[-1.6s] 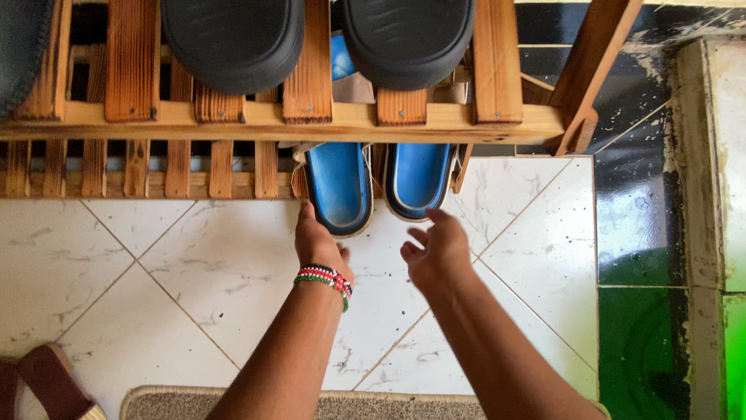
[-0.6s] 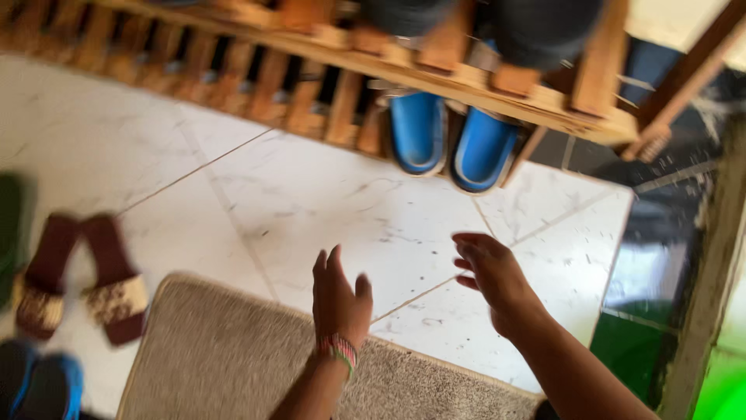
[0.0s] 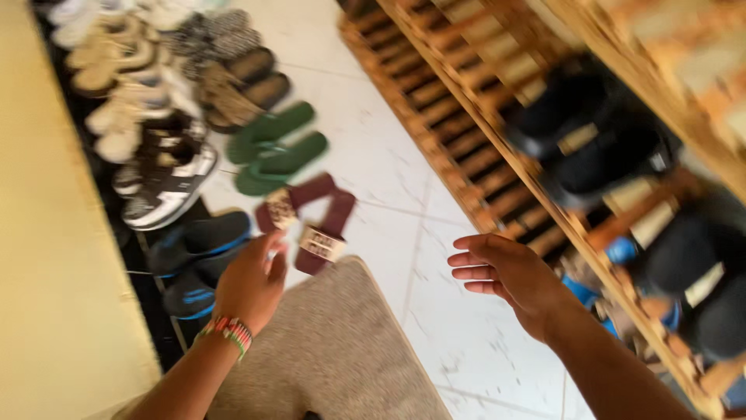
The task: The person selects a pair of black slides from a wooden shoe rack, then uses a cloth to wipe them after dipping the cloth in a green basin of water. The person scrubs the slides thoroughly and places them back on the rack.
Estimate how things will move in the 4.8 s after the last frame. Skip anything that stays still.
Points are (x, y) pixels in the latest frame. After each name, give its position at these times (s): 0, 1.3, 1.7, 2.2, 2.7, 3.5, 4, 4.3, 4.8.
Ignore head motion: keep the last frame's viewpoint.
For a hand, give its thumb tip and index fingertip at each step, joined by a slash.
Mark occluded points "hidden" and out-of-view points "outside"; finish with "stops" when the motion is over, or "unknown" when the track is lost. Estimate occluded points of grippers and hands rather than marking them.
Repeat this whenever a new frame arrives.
black slide with blue trim: (200, 240) (200, 240) (200, 240) (159, 208) (117, 151) outside outside outside outside
black slide with blue trim: (198, 292) (198, 292) (198, 292) (164, 259) (101, 216) outside outside outside outside
left hand: (282, 257)/(282, 233) (102, 289)/(105, 272) (116, 240)/(125, 234) (70, 251)/(78, 243) outside (345, 312)/(360, 301) outside outside outside
right hand: (479, 244)/(460, 250) (232, 234)/(235, 234) (165, 231)/(200, 216) (150, 216)/(173, 227) (104, 155)/(165, 177) outside outside outside outside

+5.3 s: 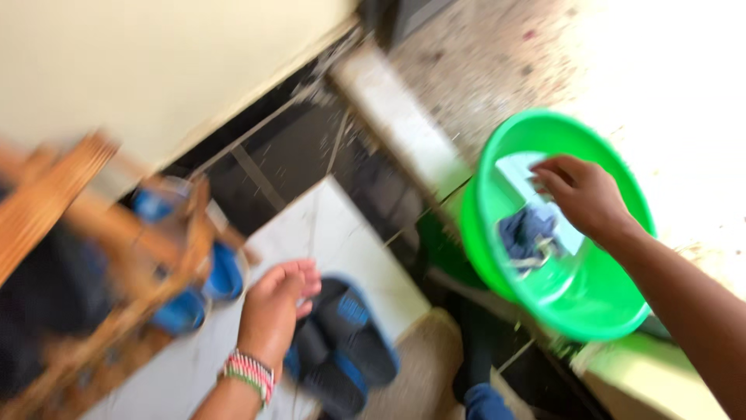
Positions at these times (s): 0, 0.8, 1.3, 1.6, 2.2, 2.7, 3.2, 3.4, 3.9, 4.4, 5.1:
navy cloth with white edging: (528, 236) (527, 241) (542, 193) (525, 184) (505, 222) (514, 207) (517, 193) (514, 203) (595, 203) (611, 185) (531, 245)
left hand: (296, 277)/(312, 272) (533, 202)/(554, 185) (516, 181)/(520, 169) (516, 189)/(517, 153) (525, 188)/(519, 200) (502, 199)/(511, 210) (514, 204)/(505, 211) (517, 195)/(520, 211) (624, 169)/(631, 173) (620, 168)/(639, 181) (542, 252)/(524, 249)
right hand: (540, 176)/(535, 174) (550, 206)/(554, 213) (592, 213)/(594, 211) (535, 197)/(548, 169) (502, 224)/(511, 218) (539, 178)/(534, 191) (546, 222)/(557, 198) (533, 221)/(533, 207) (629, 170)/(591, 154) (635, 126)/(626, 109) (531, 208)/(534, 216)

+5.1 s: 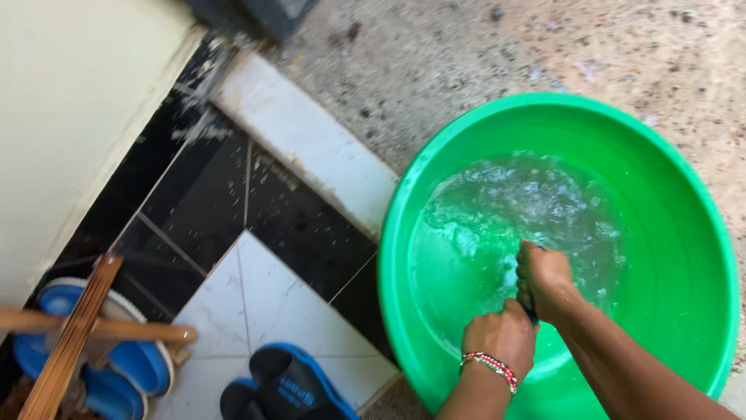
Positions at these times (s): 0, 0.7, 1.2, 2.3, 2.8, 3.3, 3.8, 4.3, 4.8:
black slide with blue trim: (303, 391) (303, 391) (303, 391) (303, 391) (274, 362) (240, 404) hidden hidden hidden
navy cloth with white edging: (527, 297) (554, 305) outside outside (307, 399) outside hidden hidden hidden
left hand: (536, 329)/(509, 322) (528, 367)/(486, 291) outside outside outside outside unknown
right hand: (522, 243)/(525, 262) (549, 225)/(525, 215) outside outside (298, 376)/(291, 378) (265, 417)/(257, 419) unknown

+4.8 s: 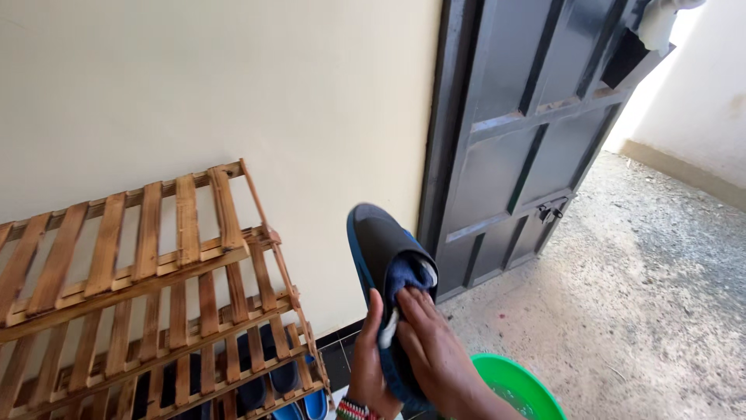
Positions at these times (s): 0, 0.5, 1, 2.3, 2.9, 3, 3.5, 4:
black slide with blue trim: (390, 286) (415, 289) (411, 313) (354, 263) (335, 306) (340, 311) (375, 303) (379, 314)
navy cloth with white edging: (407, 286) (404, 300) (414, 340) (384, 277) (397, 342) (419, 283) (415, 276) (436, 288)
left hand: (370, 297)/(414, 292) (371, 298)/(415, 294) (365, 319)/(399, 310) (323, 248)/(369, 243) (335, 293)/(342, 303) (349, 309)/(339, 304) (401, 342)/(352, 289) (387, 349)/(387, 354)
right hand: (404, 329)/(404, 293) (424, 345)/(406, 318) (399, 305)/(391, 299) (356, 216)/(349, 217) (396, 284)/(387, 290) (431, 234)/(413, 239) (382, 212)/(384, 209) (393, 214)/(382, 239)

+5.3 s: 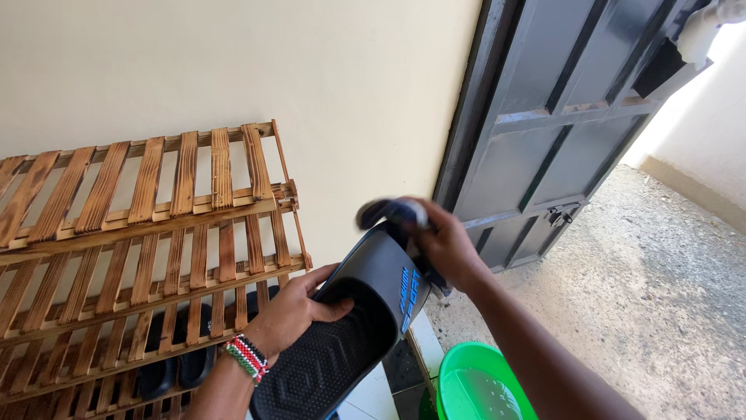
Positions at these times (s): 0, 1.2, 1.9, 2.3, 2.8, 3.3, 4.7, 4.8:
black slide with blue trim: (350, 324) (403, 316) (315, 239) (387, 273) (405, 274) (363, 299) (365, 297) (368, 309)
navy cloth with white edging: (402, 228) (450, 244) (386, 294) (461, 267) (452, 222) (425, 305) (491, 257) (482, 257)
left hand: (345, 309)/(348, 277) (416, 267)/(377, 252) (298, 227)/(291, 232) (352, 323)/(360, 282) (381, 302)/(380, 295) (325, 276)/(339, 271) (371, 331)/(351, 289) (368, 344)/(359, 306)
right hand: (411, 229)/(401, 205) (344, 258)/(363, 261) (368, 268)/(377, 249) (431, 242)/(424, 233) (444, 221)/(451, 207) (434, 276)/(415, 253) (537, 222)/(492, 221) (531, 234)/(489, 225)

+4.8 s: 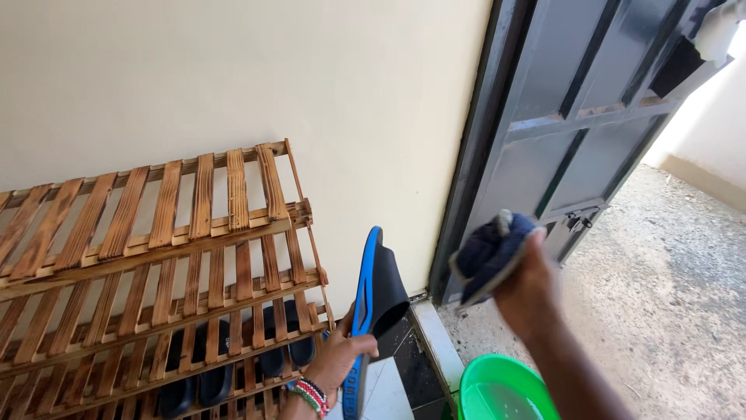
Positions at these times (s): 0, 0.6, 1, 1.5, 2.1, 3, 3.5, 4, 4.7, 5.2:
black slide with blue trim: (373, 313) (387, 334) (389, 337) (388, 340) (376, 332) (381, 324) (357, 307) (384, 301) (376, 293) (375, 286)
navy cloth with white edging: (492, 257) (470, 266) (420, 255) (440, 269) (432, 264) (389, 295) (374, 299) (389, 225) (379, 197) (384, 259)
left hand: (375, 350)/(364, 309) (351, 405)/(350, 389) (332, 407)/(347, 389) (362, 414)/(347, 382) (343, 367)/(398, 394) (359, 315)/(408, 330) (341, 303)/(373, 299) (359, 296)/(402, 307) (349, 282)/(392, 296) (342, 259)/(395, 267)
right hand: (544, 232)/(498, 223) (480, 229)/(466, 231) (427, 247)/(419, 233) (434, 242)/(439, 246) (431, 237)/(435, 221) (428, 239)/(426, 228) (389, 340)/(370, 328) (362, 246)/(374, 245) (372, 238)/(366, 222) (371, 247)/(364, 238)

